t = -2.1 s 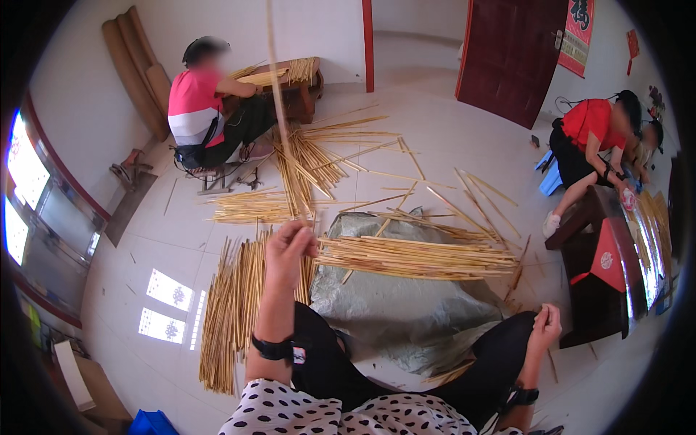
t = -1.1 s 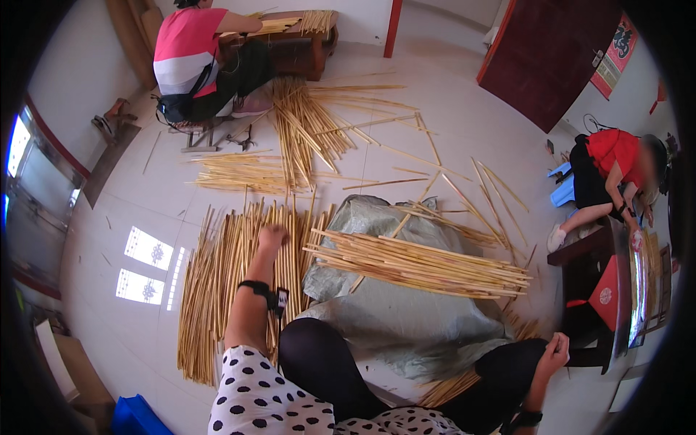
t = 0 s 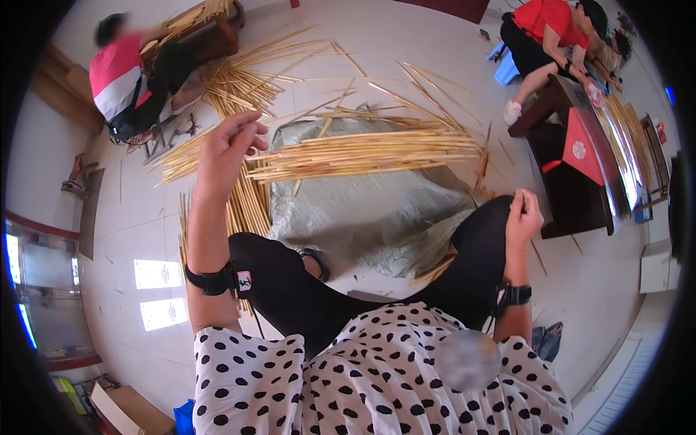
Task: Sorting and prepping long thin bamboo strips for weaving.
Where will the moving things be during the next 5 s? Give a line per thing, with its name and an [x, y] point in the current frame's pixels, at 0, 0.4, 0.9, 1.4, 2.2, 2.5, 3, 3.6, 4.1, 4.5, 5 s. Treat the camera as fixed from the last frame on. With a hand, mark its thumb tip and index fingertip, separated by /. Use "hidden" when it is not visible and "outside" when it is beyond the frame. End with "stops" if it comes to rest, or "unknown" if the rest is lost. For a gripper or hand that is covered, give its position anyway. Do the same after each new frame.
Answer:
pair of bamboo strips: hidden hidden hidden [352, 185] [337, 198] [339, 198] [354, 201] [351, 157] [369, 166] [376, 160] [359, 153]
left hand: [257, 123]/[265, 110] [341, 179]/[343, 170] [345, 187]/[346, 180] [345, 201]/[345, 196] [338, 207]/[339, 200] [343, 198]/[345, 194] [348, 200]/[348, 198] [357, 161]/[367, 157] [372, 174]/[382, 172] [383, 192]/[390, 189] [366, 162]/[373, 164]
right hand: [517, 187]/[517, 186] [518, 191]/[518, 190] [522, 191]/[521, 190] [522, 189]/[521, 189] [519, 189]/[519, 188] [519, 188]/[519, 189] [517, 189]/[518, 190] [432, 229]/[422, 230] [397, 248]/[388, 251] [403, 260]/[392, 266] [403, 258]/[393, 259]

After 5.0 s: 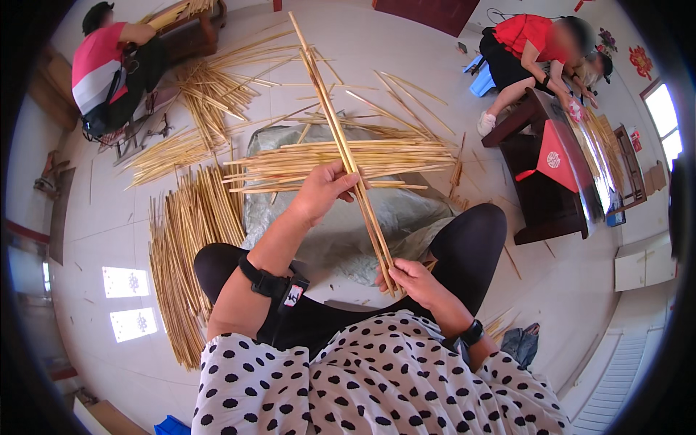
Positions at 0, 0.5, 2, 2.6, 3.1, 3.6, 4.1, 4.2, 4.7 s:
pair of bamboo strips: [348, 161] [347, 174] [338, 177] [346, 176] [365, 173] [360, 179] [359, 173] [358, 169] [341, 158]
left hand: [356, 171]/[362, 173] [344, 158]/[351, 160] [316, 142]/[324, 145] [343, 163]/[350, 167] [368, 181]/[375, 179] [370, 191]/[376, 186] [370, 187]/[378, 188] [367, 182]/[373, 184] [356, 171]/[361, 172]
right hand: [390, 267]/[378, 269] [391, 269]/[375, 277] [416, 272]/[392, 272] [387, 263]/[379, 252] [396, 250]/[392, 274] [391, 256]/[386, 277] [390, 254]/[385, 273] [387, 255]/[383, 267] [396, 249]/[389, 245]

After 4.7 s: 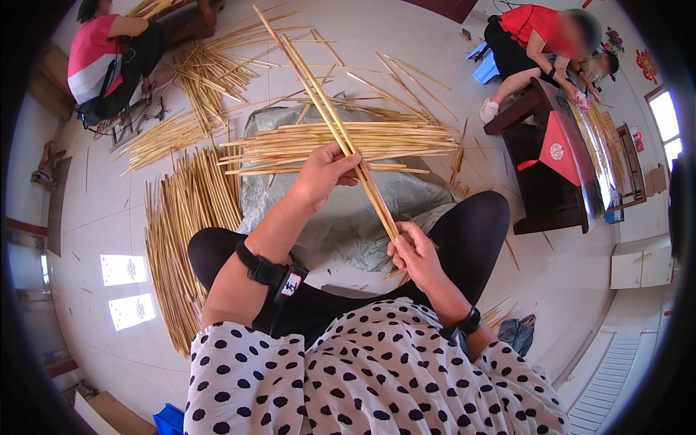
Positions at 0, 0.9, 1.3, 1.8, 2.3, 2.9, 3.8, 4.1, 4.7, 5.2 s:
pair of bamboo strips: [341, 139] [348, 149] [332, 143] [339, 150] [341, 150] [349, 154] [360, 161] [365, 162] [368, 168] [396, 161]
left hand: [357, 152]/[362, 154] [356, 153]/[362, 158] [329, 127]/[336, 133] [332, 129]/[342, 136] [337, 133]/[346, 140] [359, 156]/[364, 163] [370, 170]/[372, 173] [375, 176]/[378, 181] [376, 182]/[378, 186] [374, 179]/[375, 179]
right hand: [397, 234]/[390, 230] [398, 238]/[384, 243] [414, 239]/[399, 247] [422, 255]/[404, 262] [413, 262]/[396, 264] [390, 252]/[387, 258] [380, 244]/[389, 243] [376, 231]/[387, 234] [374, 237]/[384, 240] [396, 232]/[404, 234]

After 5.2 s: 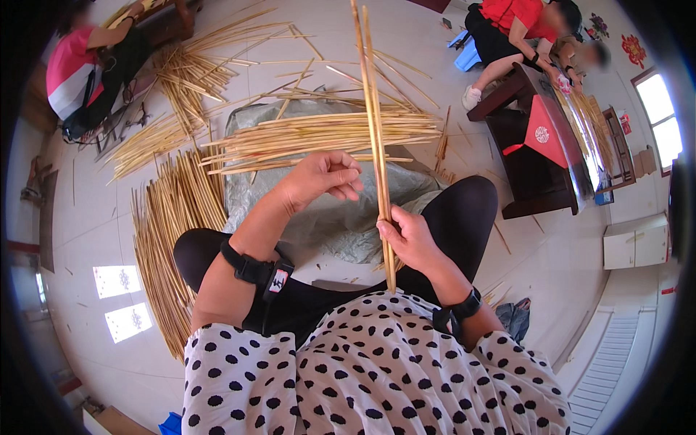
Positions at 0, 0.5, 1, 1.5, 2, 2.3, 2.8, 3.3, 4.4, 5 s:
pair of bamboo strips: [377, 150] [536, 157] [536, 194] [467, 243] [449, 261] hidden hidden hidden hidden hidden
pair of bamboo strips: [321, 159] [321, 159] [321, 159] [321, 159] [321, 159] [321, 159] [321, 159] [321, 160] [322, 185] [318, 174]
left hand: [355, 169]/[357, 169] [344, 165]/[347, 164] [339, 166]/[341, 166] [332, 175]/[333, 174] [329, 191]/[329, 189] [335, 194]/[334, 193] [326, 182]/[324, 182] [319, 170]/[321, 163] [319, 182]/[319, 181] [321, 170]/[319, 167]
right hand: [381, 222]/[389, 223] [504, 190]/[500, 197] [508, 217]/[506, 225] [453, 257]/[452, 263] [438, 268]/[437, 273] [430, 282]/[430, 282] [440, 267]/[440, 267] [511, 220]/[504, 218] unknown

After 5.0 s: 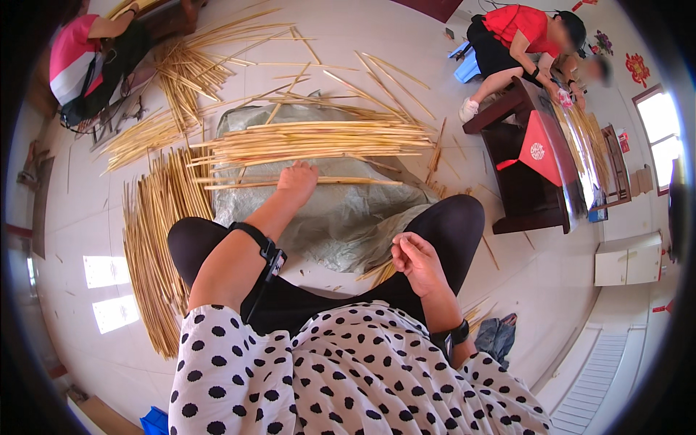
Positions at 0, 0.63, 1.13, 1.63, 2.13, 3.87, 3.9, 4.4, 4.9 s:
pair of bamboo strips: [304, 181] [335, 125] [305, 145] [323, 152] [334, 152] [338, 143] [339, 143] [341, 142] [336, 138]
left hand: [307, 177]/[306, 174] [317, 140]/[310, 132] [295, 113]/[293, 117] [331, 144]/[330, 145] [339, 157]/[350, 150] [348, 175]/[360, 159] [348, 176]/[360, 162] [348, 175]/[359, 170] [348, 178]/[359, 177]
right hand: [402, 235]/[395, 240] [392, 240]/[385, 244] [405, 230]/[381, 234] [385, 240]/[370, 242] [376, 249]/[362, 255] [378, 247]/[365, 257] [378, 247]/[364, 257] [372, 250]/[361, 263] [368, 254]/[359, 267]

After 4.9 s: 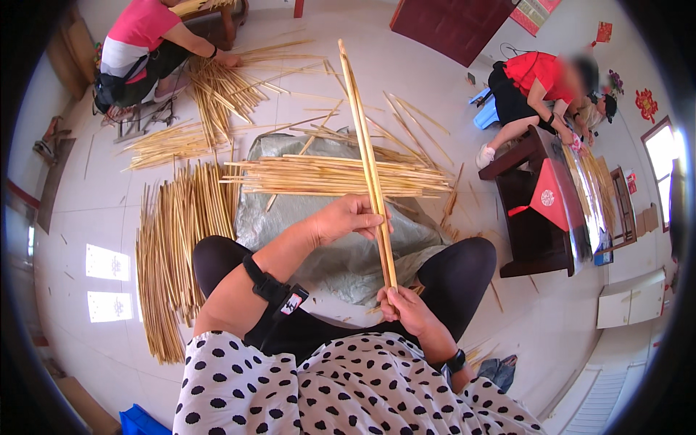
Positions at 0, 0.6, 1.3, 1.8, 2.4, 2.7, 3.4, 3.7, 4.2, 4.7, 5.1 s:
pair of bamboo strips: [372, 176] [367, 176] [116, 131] [190, 243] hidden hidden hidden hidden hidden hidden hidden
single thin bamboo strip: hidden hidden hidden hidden hidden hidden hidden [366, 194] [412, 192] [433, 244] [412, 261]
left hand: [382, 214]/[390, 214] [381, 213]/[386, 215] [165, 190]/[163, 191] [206, 283]/[206, 284] [191, 261]/[188, 261] [176, 225]/[173, 224] [349, 196]/[355, 180] [364, 197]/[367, 188] [353, 156]/[358, 156] [338, 197]/[341, 198] [313, 212]/[313, 206]
right hand: [390, 285]/[379, 297] [389, 289]/[379, 295] [396, 280]/[388, 285] [385, 278]/[379, 283] [374, 278]/[368, 285] [375, 282]/[367, 289] [382, 285]/[374, 289] [385, 285]/[376, 289] [395, 276]/[387, 279] [450, 247]/[444, 239] [422, 253]/[413, 255]

